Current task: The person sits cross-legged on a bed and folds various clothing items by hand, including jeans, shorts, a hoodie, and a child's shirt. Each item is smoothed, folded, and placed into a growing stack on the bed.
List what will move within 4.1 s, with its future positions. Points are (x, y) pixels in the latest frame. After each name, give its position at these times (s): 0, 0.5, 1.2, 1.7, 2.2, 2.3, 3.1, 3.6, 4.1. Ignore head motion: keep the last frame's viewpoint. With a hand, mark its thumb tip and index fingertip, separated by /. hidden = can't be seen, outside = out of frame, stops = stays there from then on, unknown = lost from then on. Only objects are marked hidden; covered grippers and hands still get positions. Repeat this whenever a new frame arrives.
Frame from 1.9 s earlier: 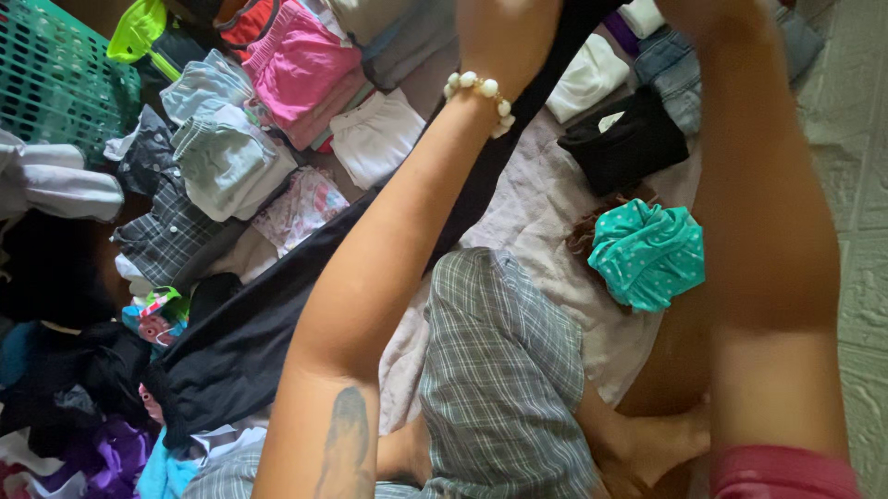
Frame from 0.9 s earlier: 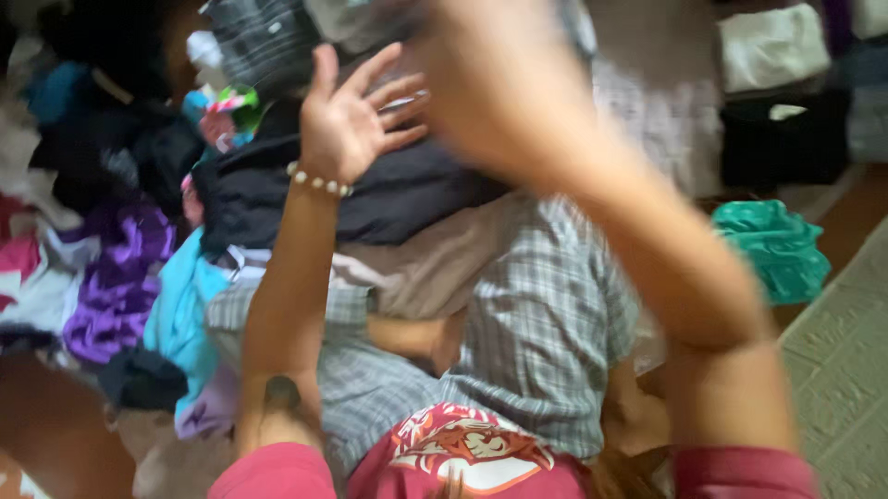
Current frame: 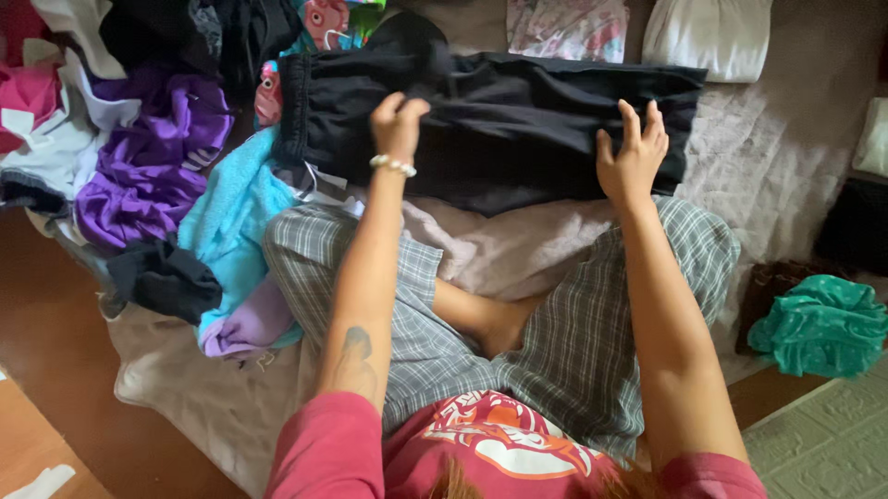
black pants: (493, 129) (484, 132) (459, 132) (468, 131) (531, 144) (529, 150) (486, 143) (474, 146) (484, 148)
left hand: (419, 108)/(414, 111) (411, 94)/(395, 85) (326, 122)/(303, 94) (339, 122)/(283, 101) (403, 143)/(352, 110) (408, 147)/(352, 109) (538, 159)/(543, 156) (518, 182)/(513, 166) (489, 166)/(480, 140)
right hand: (595, 134)/(618, 102) (569, 131)/(603, 91) (552, 129)/(596, 86) (618, 136)/(627, 134) (705, 145)/(716, 136) (689, 167)/(707, 156) (541, 210)/(540, 170) (528, 159)/(559, 117) (577, 159)/(584, 155)

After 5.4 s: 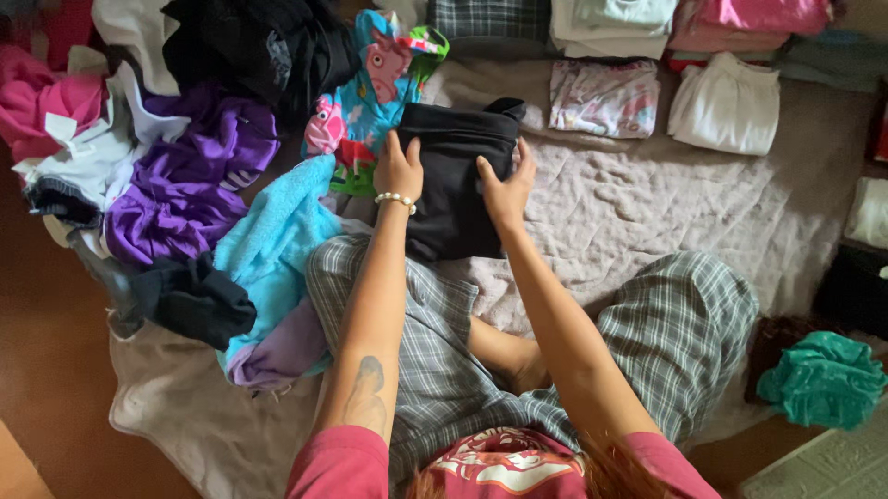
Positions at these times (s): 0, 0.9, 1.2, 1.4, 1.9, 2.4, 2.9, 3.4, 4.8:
black pants: (455, 177) (505, 193) (511, 186) (517, 190) (618, 256) (818, 372) outside outside outside
left hand: (416, 142)/(392, 132) (441, 142)/(439, 145) (473, 159)/(453, 141) (474, 156)/(460, 146) (622, 289)/(630, 249) (884, 374)/outside (868, 249)/(857, 243) outside outside
right hand: (477, 163)/(506, 141) (471, 262)/(448, 230) (467, 278)/(450, 243) (483, 258)/(497, 227) (623, 262)/(685, 239) (871, 384)/(854, 330) outside outside outside

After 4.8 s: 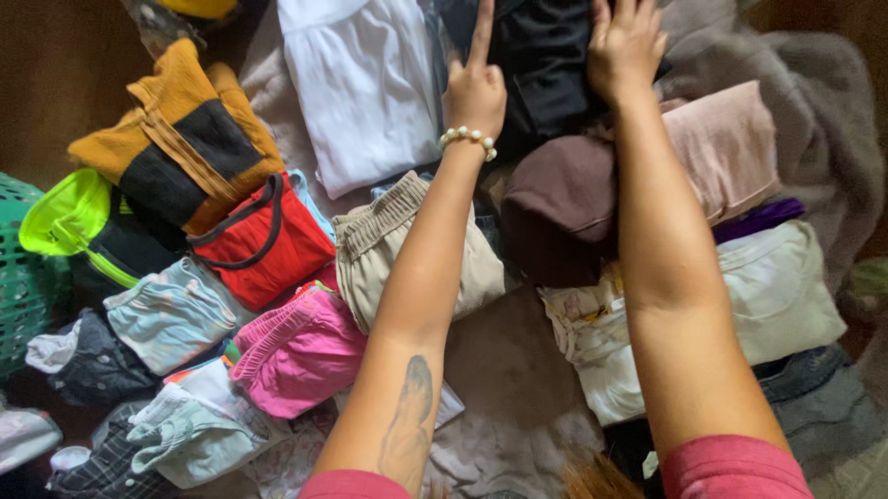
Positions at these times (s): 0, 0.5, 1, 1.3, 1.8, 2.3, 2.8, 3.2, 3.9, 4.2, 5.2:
black pants: (541, 62) (518, 96) (518, 96) (518, 96) hidden hidden hidden hidden hidden hidden hidden
blue cartoon-print child's shorts with green trim: (132, 493) (132, 493) (132, 493) (132, 493) (132, 493) (132, 493) (132, 493) outside (372, 459) (384, 486) (392, 493)
left hand: (485, 68)/(481, 4) (489, 108)/(481, 23) (361, 451)/(295, 455) outside outside outside outside outside outside outside outside
right hand: (600, 4)/outside (591, 96)/(626, 43) (541, 305)/(566, 253) (503, 474)/(521, 428) outside outside outside outside outside outside outside

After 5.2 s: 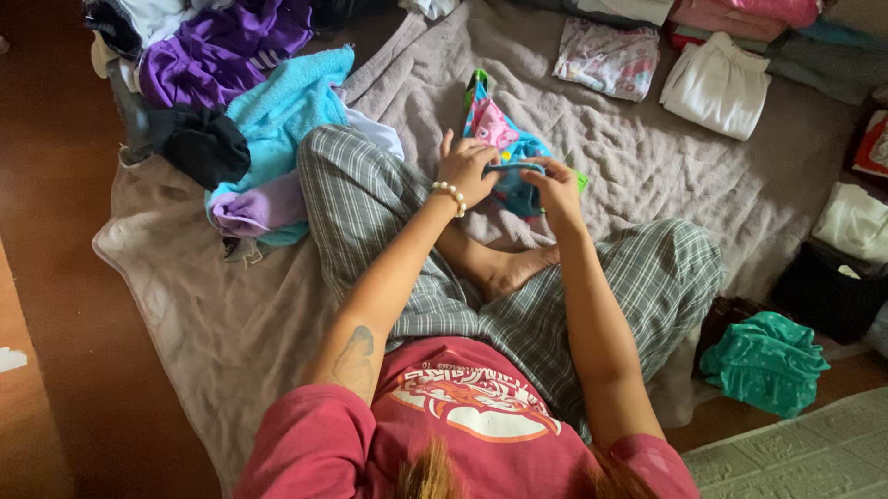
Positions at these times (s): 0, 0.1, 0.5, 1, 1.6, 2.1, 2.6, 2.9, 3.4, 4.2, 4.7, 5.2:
blue cartoon-print child's shorts with green trim: (511, 152) (510, 149) (531, 159) (533, 145) (556, 155) (539, 160) (529, 167) (538, 169) (556, 104) (573, 92) (558, 167) (586, 166)
left hand: (495, 172)/(493, 163) (481, 166)/(488, 157) (502, 127)/(519, 129) (520, 119)/(528, 115) (513, 146)/(526, 149) (509, 120)/(535, 129) (469, 76)/(496, 90) (510, 174)/(489, 169) (463, 143)/(460, 110) (455, 125)/(470, 86) (561, 150)/(551, 132) (535, 80)/(527, 70)
right hand: (525, 171)/(524, 163) (542, 160)/(542, 151) (562, 163)/(571, 140) (576, 164)/(569, 153) (614, 150)/(595, 138) (576, 157)/(566, 148) (588, 182)/(560, 157) (577, 197)/(578, 186) (617, 188)/(615, 179) (618, 155)/(618, 129) (611, 173)/(603, 141) (665, 162)/(661, 139)

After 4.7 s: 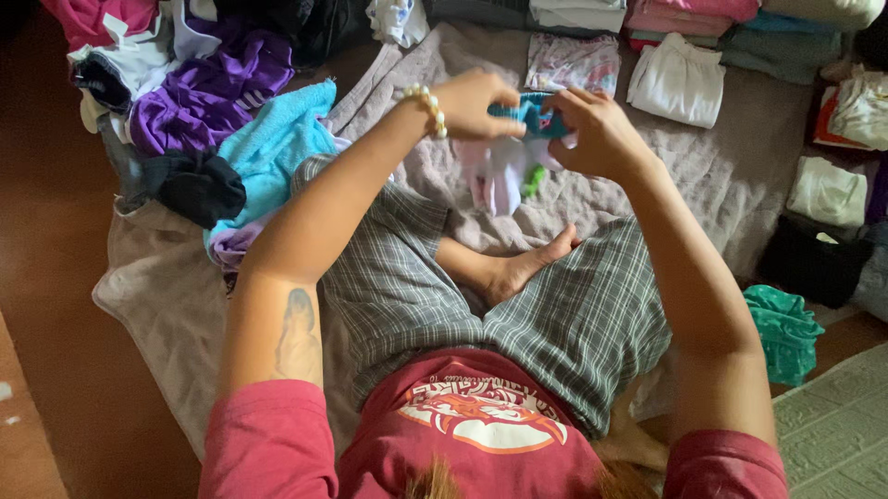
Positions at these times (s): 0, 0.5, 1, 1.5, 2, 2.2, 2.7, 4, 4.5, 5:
blue cartoon-print child's shorts with green trim: (513, 146) (536, 139) (512, 83) (503, 67) (534, 64) (528, 80) (548, 94) (588, 110) (574, 103) (532, 84)
left hand: (513, 129)/(503, 117) (480, 69)/(473, 62) outside/(521, 0) outside (554, 64)/(563, 60) (545, 83)/(549, 42) (481, 71)/(480, 62) (501, 38)/(516, 12) outside outside
right hand: (559, 144)/(548, 117) (601, 125)/(594, 106) (561, 122)/(531, 134) (574, 99)/(564, 93) (546, 71)/(578, 20) (572, 42)/(565, 12) (621, 74)/(633, 56) (716, 66)/(726, 49) (622, 12)/outside (562, 115)/(511, 122)

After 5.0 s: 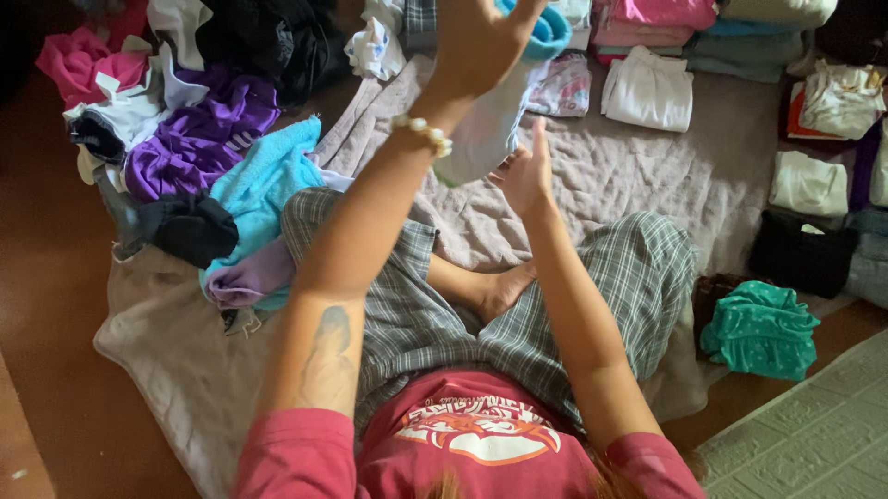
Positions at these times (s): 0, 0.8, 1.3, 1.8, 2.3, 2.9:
blue cartoon-print child's shorts with green trim: (497, 100) (498, 129) (502, 126) (497, 140) (492, 130) (486, 126)
left hand: outside/(524, 13) (422, 95)/(443, 70) (428, 145)/(444, 124) (440, 152)/(429, 148) (439, 143)/(420, 134) (427, 123)/(413, 128)
right hand: (538, 123)/(490, 134) (573, 110)/(572, 102) (538, 174)/(548, 163) (546, 154)/(573, 147) (539, 101)/(560, 101) (546, 107)/(564, 103)

